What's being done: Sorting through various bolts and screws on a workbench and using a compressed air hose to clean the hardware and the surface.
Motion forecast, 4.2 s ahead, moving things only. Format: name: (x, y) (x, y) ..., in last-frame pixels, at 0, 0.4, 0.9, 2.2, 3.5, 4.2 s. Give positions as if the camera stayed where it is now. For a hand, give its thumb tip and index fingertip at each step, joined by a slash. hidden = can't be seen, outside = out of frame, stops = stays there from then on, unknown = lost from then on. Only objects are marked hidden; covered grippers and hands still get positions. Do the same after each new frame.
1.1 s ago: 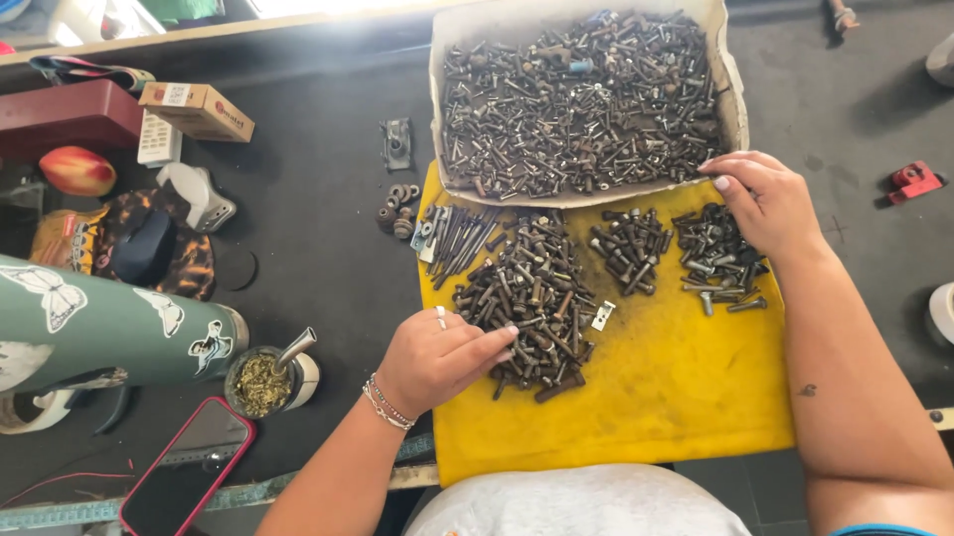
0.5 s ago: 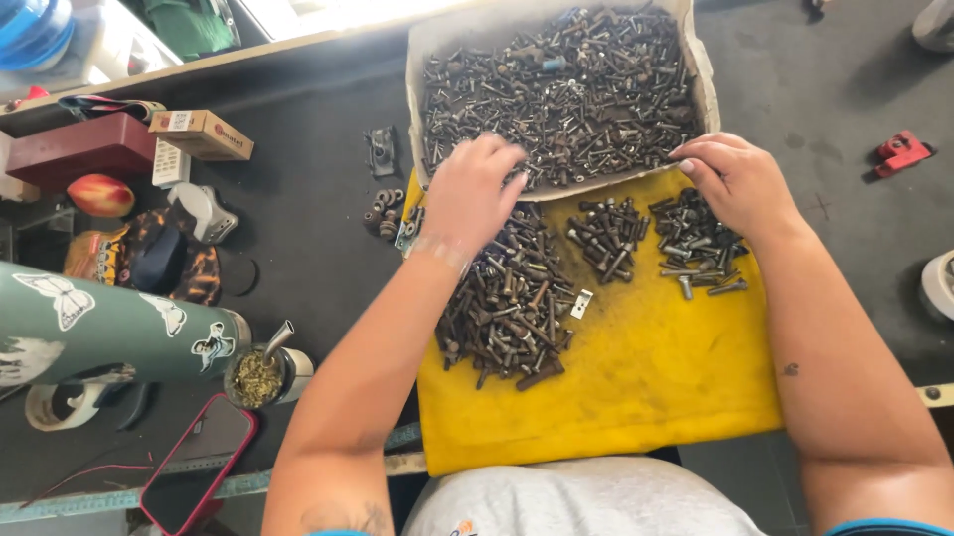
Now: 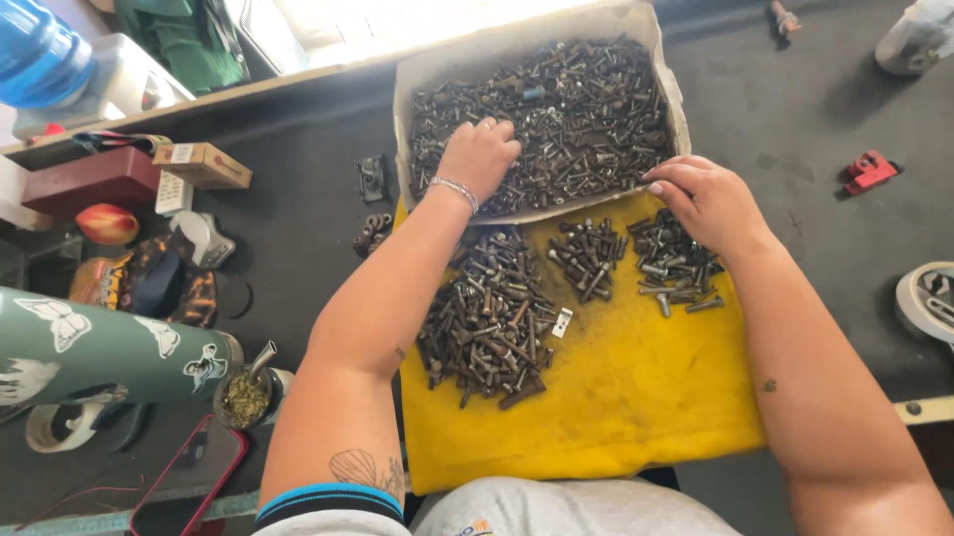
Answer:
left hand: (506, 166)/(506, 157) (505, 153)/(511, 160) (509, 158)/(514, 157) (481, 267)/(470, 267) (464, 492)/(465, 454) (294, 349)/(377, 258)
right hand: (653, 182)/(649, 176) (657, 183)/(647, 182) (656, 181)/(645, 180) (654, 179)/(645, 175) (591, 461)/(570, 395) (710, 315)/(625, 228)

